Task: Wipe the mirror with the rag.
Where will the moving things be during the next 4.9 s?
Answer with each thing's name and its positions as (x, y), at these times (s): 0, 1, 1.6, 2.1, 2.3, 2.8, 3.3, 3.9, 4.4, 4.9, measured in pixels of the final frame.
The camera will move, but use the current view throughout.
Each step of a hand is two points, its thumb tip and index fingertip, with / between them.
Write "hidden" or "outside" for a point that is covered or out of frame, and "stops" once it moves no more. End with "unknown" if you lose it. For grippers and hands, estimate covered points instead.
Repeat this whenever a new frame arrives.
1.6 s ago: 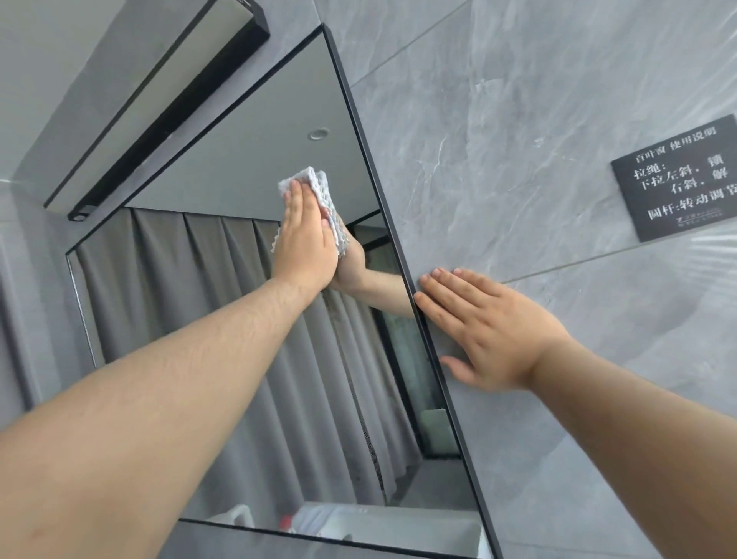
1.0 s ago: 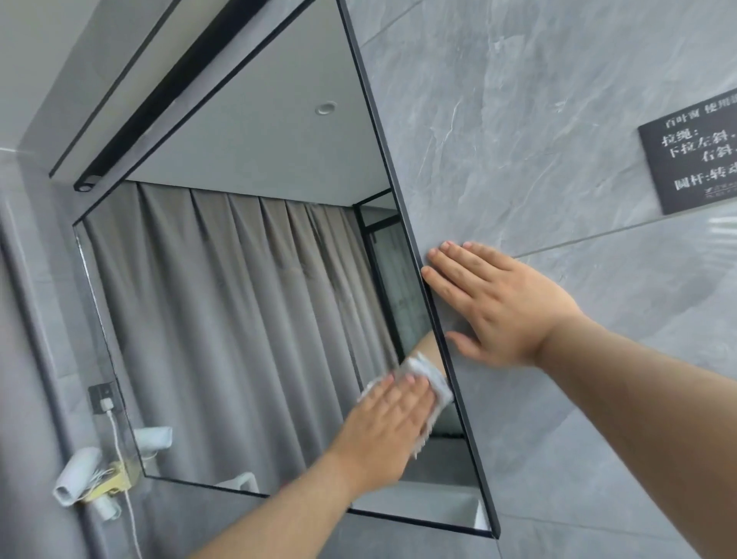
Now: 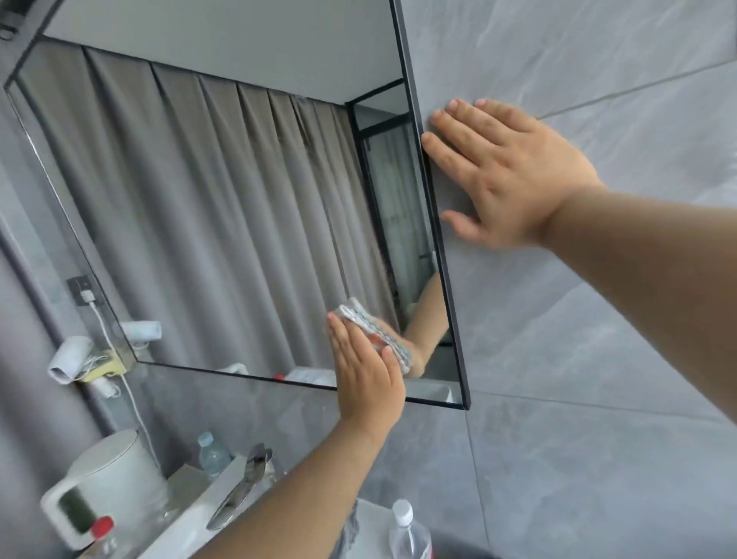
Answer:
small grey dotted rag: (371, 334) (443, 381) (421, 309) (395, 194) (387, 302) (360, 118) (358, 9) outside outside outside
left hand: (381, 346)/(342, 321) (465, 398)/(420, 362) (460, 323)/(409, 301) (426, 218)/(374, 174) (404, 323)/(373, 276) (383, 141)/(341, 80) (388, 45)/outside outside outside (357, 21)/outside
right hand: (444, 202)/(439, 120) (443, 199)/(435, 119) (443, 201)/(435, 119) (443, 193)/(439, 119) (446, 196)/(435, 121) (448, 195)/(442, 120) (448, 118)/(445, 47) (438, 80)/outside (440, 83)/outside (440, 93)/(458, 0)

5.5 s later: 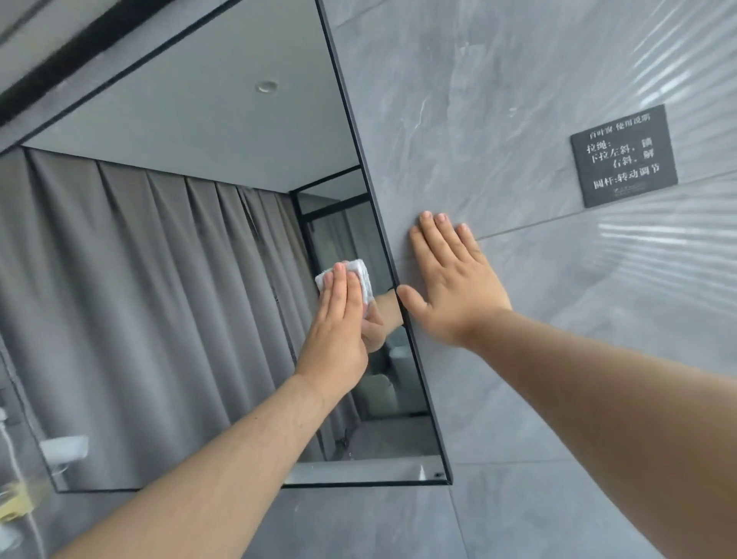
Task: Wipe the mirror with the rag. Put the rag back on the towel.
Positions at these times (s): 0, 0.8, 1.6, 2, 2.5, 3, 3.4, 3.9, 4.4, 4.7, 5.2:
small grey dotted rag: (350, 286) outside hidden hidden hidden hidden hidden hidden hidden hidden hidden
left hand: (348, 325)/(344, 270) outside unknown
right hand: (403, 283)/(418, 226) outside unknown

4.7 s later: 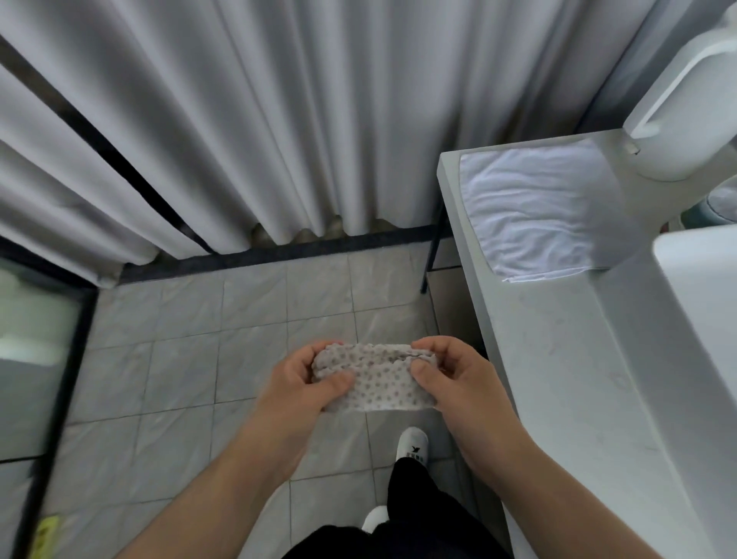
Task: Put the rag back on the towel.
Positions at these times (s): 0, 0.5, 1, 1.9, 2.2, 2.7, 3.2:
small grey dotted rag: (375, 377) (352, 275) (327, 179) (475, 104) (509, 127) (537, 179) (531, 186)
left hand: (350, 378)/(346, 350) (329, 273)/(328, 253) (303, 179)/(306, 157) (457, 92)/(470, 77) (490, 110)/(512, 99) (533, 159)/(548, 159) (515, 172)/(545, 174)
right hand: (414, 363)/(409, 354) (384, 263)/(377, 257) (356, 174)/(351, 169) (501, 118)/(497, 111) (528, 150)/(532, 146) (553, 202)/(558, 196) (528, 195)/(554, 208)

